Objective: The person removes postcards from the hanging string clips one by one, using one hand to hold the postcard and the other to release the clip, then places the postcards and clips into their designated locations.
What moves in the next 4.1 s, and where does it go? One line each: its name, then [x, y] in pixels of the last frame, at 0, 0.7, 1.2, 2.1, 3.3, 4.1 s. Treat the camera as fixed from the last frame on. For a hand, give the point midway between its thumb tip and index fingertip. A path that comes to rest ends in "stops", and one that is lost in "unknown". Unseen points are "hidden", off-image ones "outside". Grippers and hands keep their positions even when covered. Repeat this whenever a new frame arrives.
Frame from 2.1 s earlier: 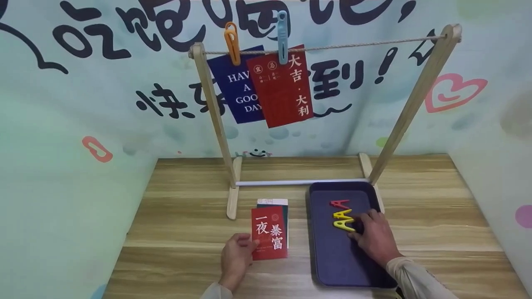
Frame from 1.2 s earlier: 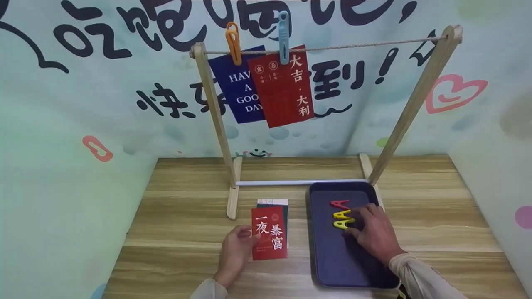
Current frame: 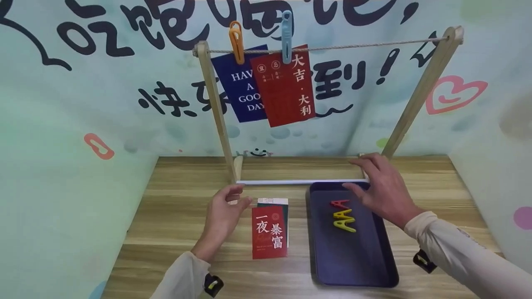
red postcard reading 大吉·大利: [284, 86] [284, 86] [284, 86] [284, 86] [286, 92] [285, 99]
light blue clothespin: [287, 37] [287, 37] [287, 37] [287, 37] [286, 41] [295, 50]
left hand: [247, 185] [247, 154] [252, 132] [259, 107] [270, 108] [268, 115]
right hand: [346, 169] [340, 138] [332, 113] [301, 35] [278, 25] [286, 38]

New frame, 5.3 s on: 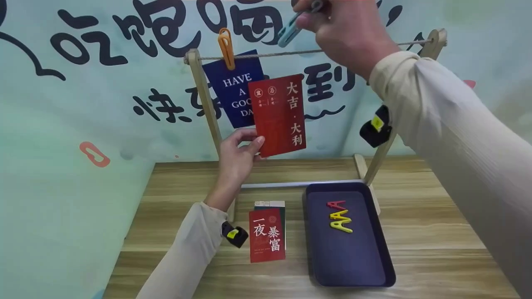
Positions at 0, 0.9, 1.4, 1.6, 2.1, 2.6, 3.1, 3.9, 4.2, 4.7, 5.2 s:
red postcard reading 大吉·大利: [278, 115] [280, 139] [279, 159] [278, 167] [276, 181] [272, 200] [273, 218] [272, 235] [270, 237] stops
light blue clothespin: [295, 26] [336, 85] [342, 115] [340, 130] [338, 153] [337, 180] [336, 205] [341, 230] [340, 232] stops
left hand: [262, 131] [263, 150] [261, 168] [260, 175] [260, 189] [255, 208] [257, 225] [256, 240] [255, 241] [251, 240] [252, 238]
right hand: [299, 8] [337, 73] [343, 105] [341, 120] [337, 146] [338, 174] [337, 198] [342, 223] [342, 225] [344, 228] [345, 230]

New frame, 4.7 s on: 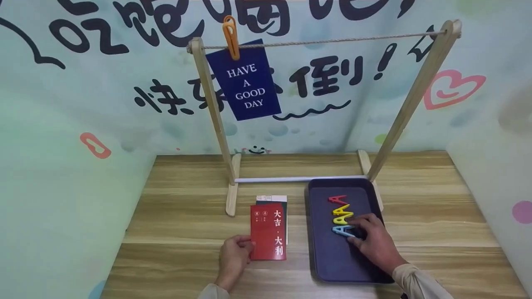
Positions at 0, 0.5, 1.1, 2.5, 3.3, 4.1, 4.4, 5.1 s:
left hand: [251, 235] [253, 234] [252, 231] [239, 188] [235, 142] [229, 105] [229, 93] [233, 95]
right hand: [347, 226] [348, 228] [348, 227] [340, 176] [310, 112] [267, 51] [249, 34] [229, 28]

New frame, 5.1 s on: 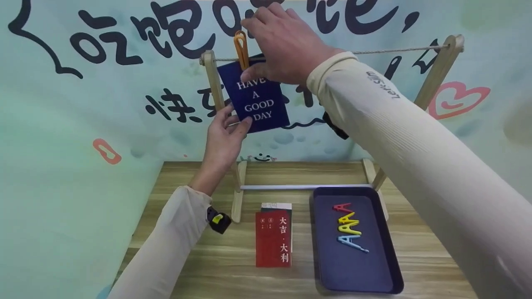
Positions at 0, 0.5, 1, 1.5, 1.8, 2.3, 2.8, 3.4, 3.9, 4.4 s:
dark blue HAVE A GOOD DAY postcard: [254, 94] [255, 104] [253, 105] [256, 106] [255, 106] [254, 109] [257, 118] [262, 130] [261, 151] [268, 177]
orange clothespin: [242, 51] [241, 58] [242, 60] [244, 59] [244, 55] [254, 48] [284, 49] [306, 70] [318, 107] [325, 145]
left hand: [242, 105] [243, 116] [241, 118] [244, 118] [245, 120] [243, 125] [244, 132] [249, 142] [247, 161] [252, 185]
right hand: [240, 42] [235, 42] [235, 48] [240, 46] [242, 43] [257, 39] [287, 39] [312, 65] [323, 103] [330, 140]

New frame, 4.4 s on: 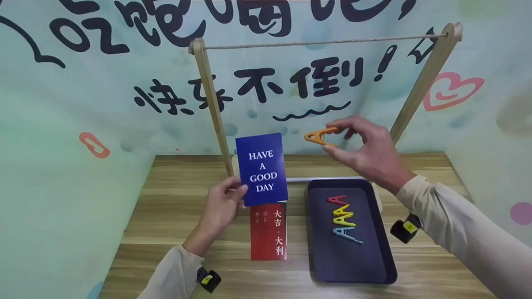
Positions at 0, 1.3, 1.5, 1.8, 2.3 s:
dark blue HAVE A GOOD DAY postcard: [262, 169] [272, 220] [271, 225] [269, 232] [270, 238]
orange clothespin: [320, 136] [337, 209] [338, 220] [341, 234] [346, 243]
left hand: [246, 178] [255, 222] [254, 227] [254, 235] [255, 240]
right hand: [326, 131] [341, 204] [341, 213] [343, 227] [347, 236]

